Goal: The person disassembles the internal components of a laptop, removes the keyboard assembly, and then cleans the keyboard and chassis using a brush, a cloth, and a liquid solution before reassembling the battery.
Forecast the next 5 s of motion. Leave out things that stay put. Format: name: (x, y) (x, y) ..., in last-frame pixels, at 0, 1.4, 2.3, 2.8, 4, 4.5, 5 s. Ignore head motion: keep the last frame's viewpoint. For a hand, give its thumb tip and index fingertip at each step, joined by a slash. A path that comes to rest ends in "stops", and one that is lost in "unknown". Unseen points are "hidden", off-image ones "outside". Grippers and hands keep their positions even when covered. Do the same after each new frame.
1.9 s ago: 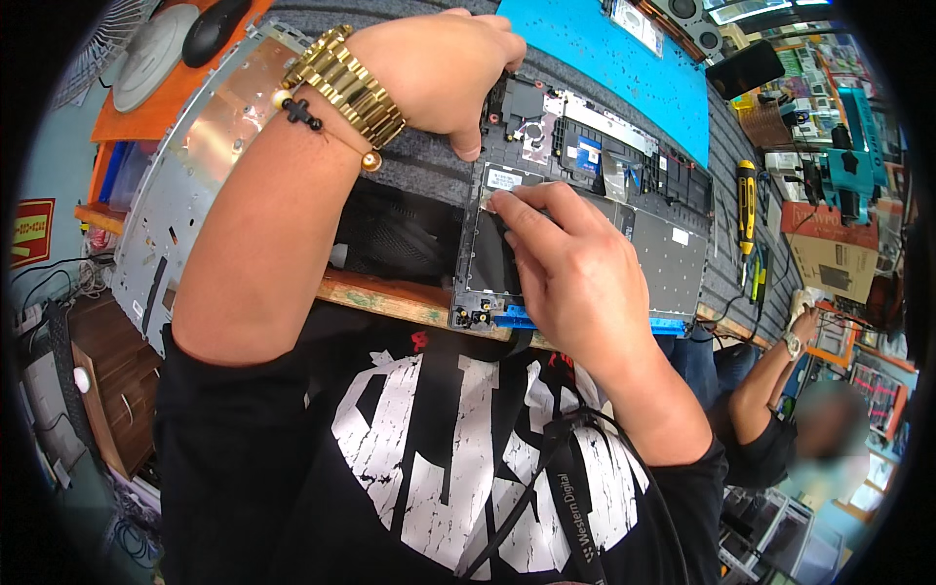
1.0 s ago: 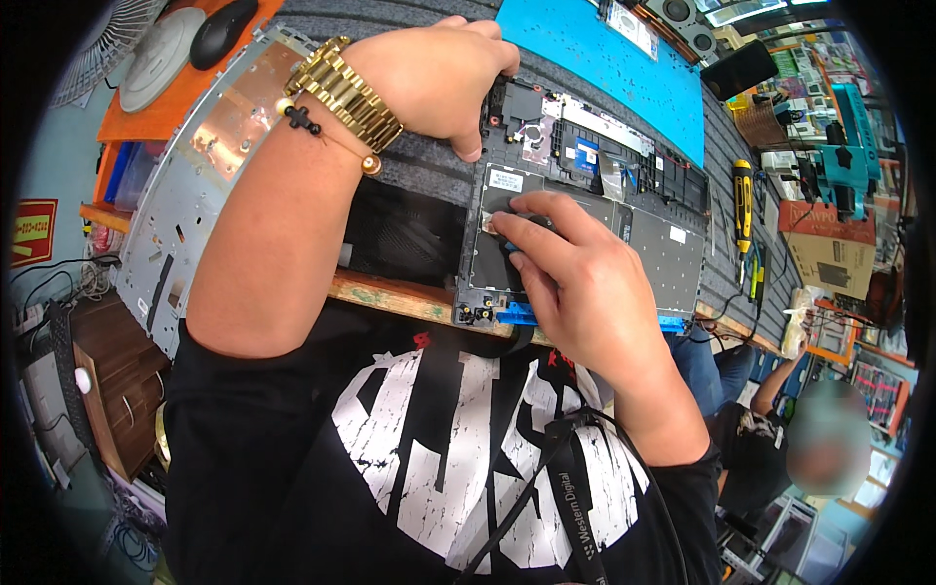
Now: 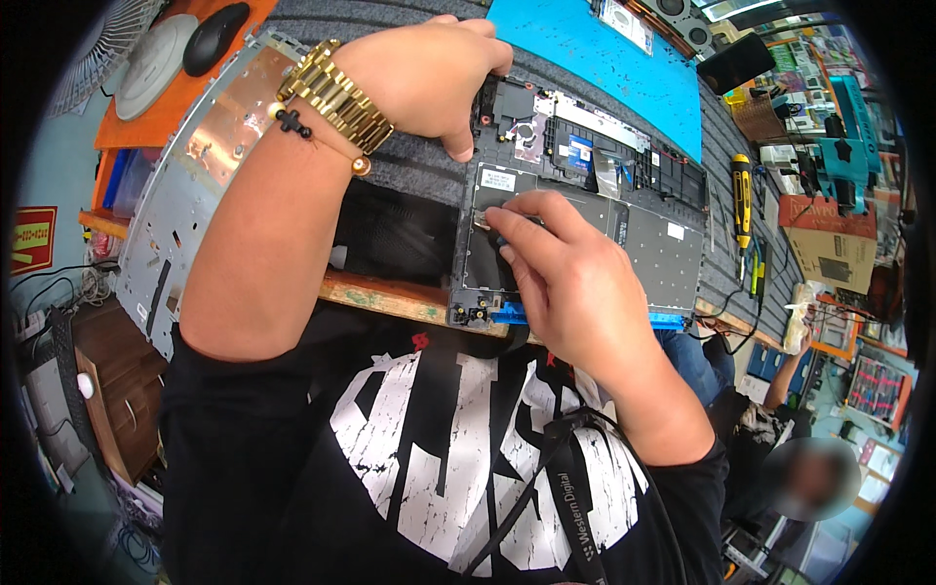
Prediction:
blue and black handled scraper: (505, 240) (524, 251) (517, 264) (537, 263) (518, 289) (513, 288) (519, 282)
right hand: (515, 255)/(497, 222) (518, 283)/(492, 247) (522, 302)/(499, 265) (527, 303)/(509, 268) (519, 316)/(488, 288) (515, 315)/(482, 288) (514, 315)/(477, 279)

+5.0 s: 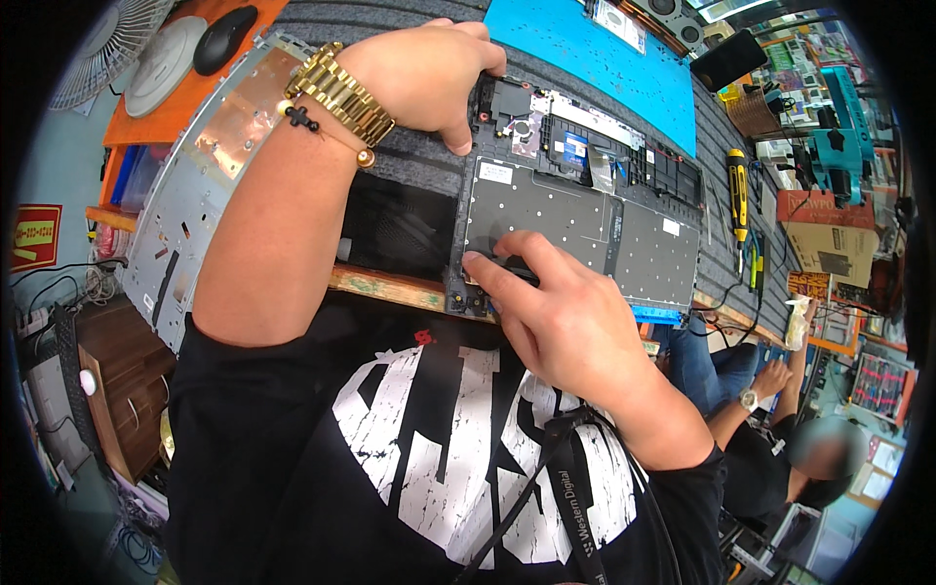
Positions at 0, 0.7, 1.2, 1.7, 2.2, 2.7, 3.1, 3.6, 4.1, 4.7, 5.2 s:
blue and black handled scraper: (519, 271) (540, 263) (592, 245) (625, 274) (627, 279) (628, 277) (686, 150) (685, 153) (682, 144) stops
left hand: (448, 134)/(492, 65) (449, 135)/(493, 64) (454, 108)/(482, 54) (449, 261)/(461, 239) (455, 262)/(456, 255) (458, 248)/(455, 242) (473, 235)/(471, 230) (446, 233)/(442, 226) (446, 226)/(442, 219) stops
right hand: (515, 304)/(478, 268) (528, 303)/(490, 266) (572, 278)/(546, 239) (614, 272)/(595, 239) (619, 278)/(605, 243) (617, 272)/(601, 241) (687, 153)/(670, 120) (663, 107)/(654, 103) (655, 90)/(658, 98) (666, 95)/(664, 98) (670, 92)/(665, 89)

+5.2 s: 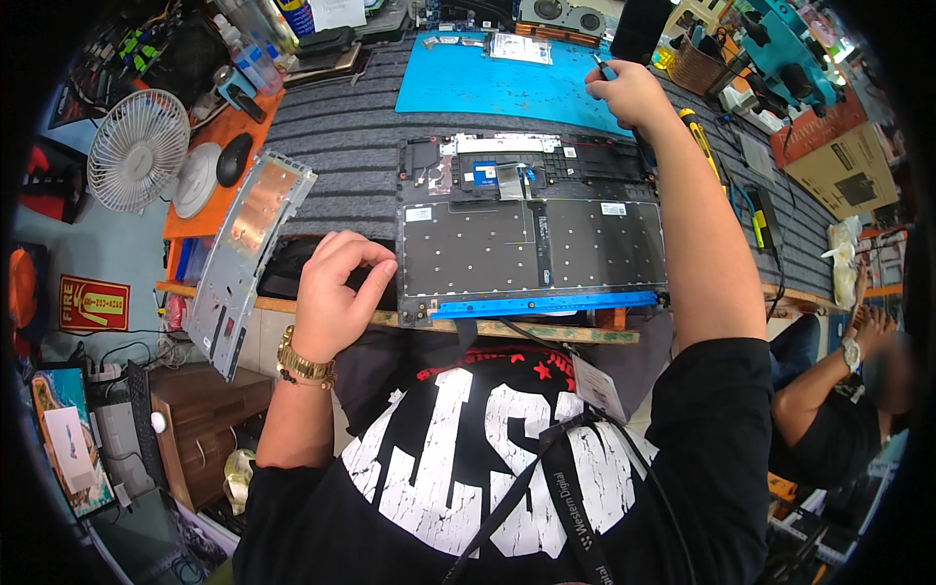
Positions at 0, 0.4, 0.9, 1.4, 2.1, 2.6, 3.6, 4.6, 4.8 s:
blue and black handled scraper: (633, 129) (686, 160) (623, 139) (601, 135) (605, 130) (601, 131) (705, 222) (713, 212) (713, 212)
left hand: (389, 265)/(385, 260) (385, 265)/(380, 259) (383, 233)/(378, 229) (381, 254)/(375, 251) (383, 255)/(376, 252) (384, 257)/(377, 254) (403, 279)/(392, 243) (393, 280)/(384, 249) (394, 281)/(384, 250)
right hand: (590, 86)/(590, 86) (661, 120)/(668, 102) (613, 145)/(605, 123) (598, 143)/(588, 128) (601, 139)/(592, 124) (599, 141)/(588, 126) (689, 197)/(706, 178) (581, 132)/(577, 126) (580, 133)/(578, 127)

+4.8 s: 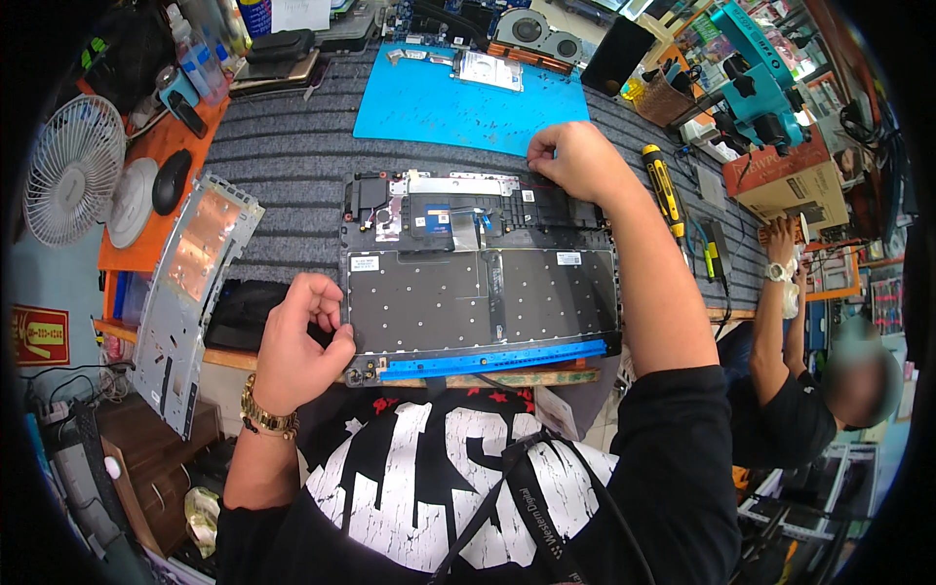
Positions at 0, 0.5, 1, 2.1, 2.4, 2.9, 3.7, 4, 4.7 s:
black laptop keyboard: (484, 298) (484, 298) (484, 298) (484, 298) (484, 298) (480, 293) (469, 292) stops
left hand: (345, 329)/(334, 297) (348, 329)/(336, 298) (348, 329)/(337, 299) (345, 307)/(333, 289) (333, 302)/(327, 268) (325, 303)/(326, 257) (333, 285)/(343, 272) stops
right hand: (538, 165)/(536, 159) (539, 167)/(540, 163) (554, 145)/(560, 144) (628, 259)/(636, 247) (611, 291)/(621, 263) (602, 289)/(613, 251) (516, 302)/(515, 230) (518, 292)/(513, 236) (511, 251)/(495, 237)

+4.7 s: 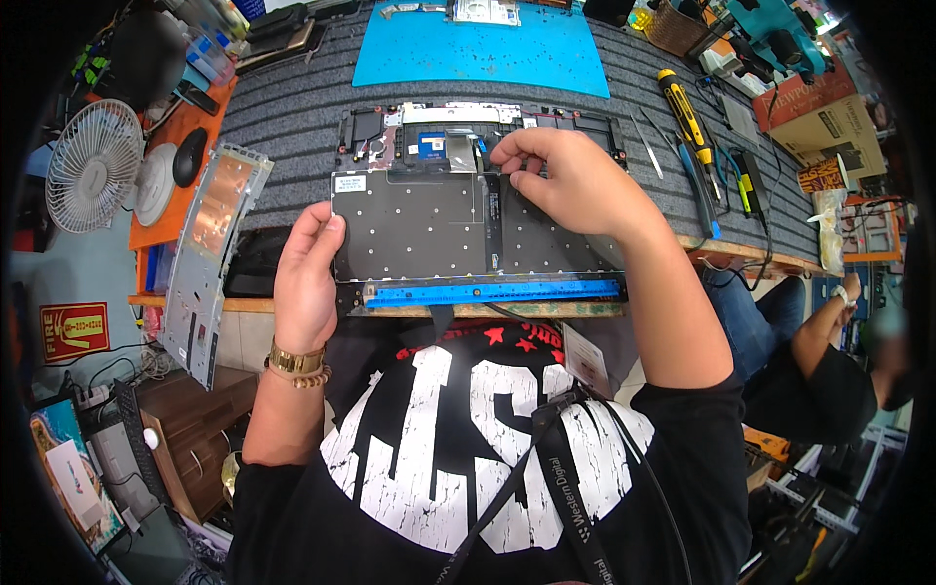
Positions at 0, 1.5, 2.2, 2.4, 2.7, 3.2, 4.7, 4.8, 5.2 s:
black laptop keyboard: (480, 225) (498, 208) (648, 138) (689, 169) (732, 191) (721, 326) outside outside hidden
laptop palmrest chassis with blue strip: (480, 197) (490, 266) (487, 209) (483, 192) stops
left hand: (335, 220)/(348, 207) (313, 205)/(342, 203) (315, 205)/(336, 216) (317, 221)/(322, 230) (312, 267)/(312, 269) (298, 249)/(306, 250) (340, 221)/(299, 252) (344, 229)/(301, 255) (350, 246)/(304, 267)
right hand: (519, 175)/(503, 163) (564, 169)/(553, 172) (750, 172)/(736, 163) (763, 210)/(753, 201) (782, 254)/(773, 240) (751, 358)/(747, 352) outside outside outside

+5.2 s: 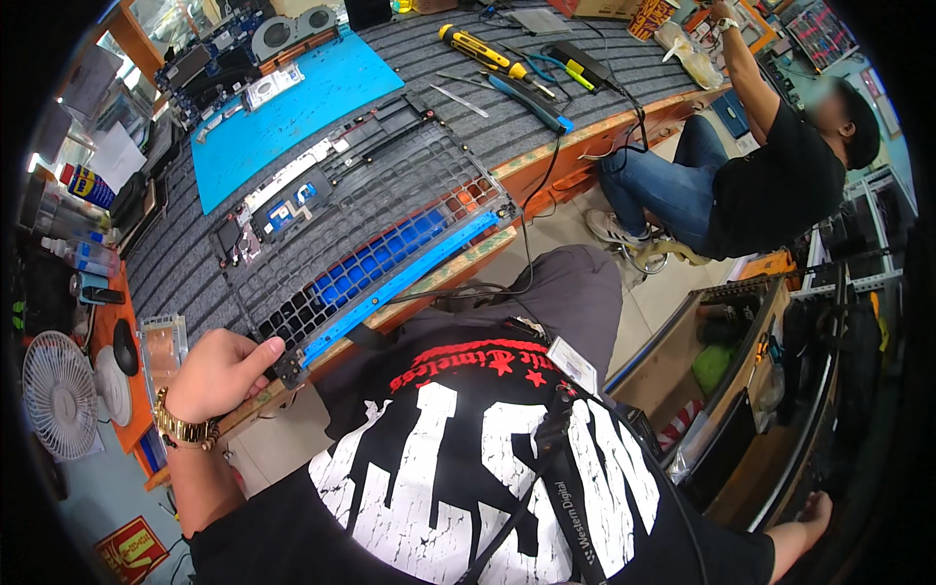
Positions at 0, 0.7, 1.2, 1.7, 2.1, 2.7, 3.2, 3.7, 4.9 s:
laptop palmrest chassis with blue strip: (358, 231) (358, 231) (358, 231) (358, 231) (358, 231) (358, 231) (358, 231) (358, 231) (329, 210)
silver metal plate with copper patch: (164, 369) (181, 433) (183, 407) (179, 413) (155, 382) stops
orange wooden drawer: (383, 325) (383, 325) (383, 325) (383, 325) (383, 325) (321, 367) (346, 377) (365, 406) (365, 406)
blue toolbox: (380, 257) (380, 257) (380, 257) (380, 257) (380, 257) (380, 257) (380, 257) (413, 296) (394, 288)
left hand: (277, 342)/(257, 383) (191, 406)/(141, 370) (213, 417)/(154, 365) (237, 474)/(165, 414) (177, 455)/(159, 417) (183, 396)/(162, 382) (297, 396)/(281, 413) (378, 353)/(366, 354) (358, 318)/(338, 270)
right hand: (850, 473)/(849, 474) (655, 185)/(648, 176) (483, 251)/(470, 239) (510, 239)/(499, 230) (490, 263)/(474, 250) (471, 282)/(450, 257) (495, 305)/(468, 286) (473, 275)/(454, 244) (438, 288)/(426, 265)

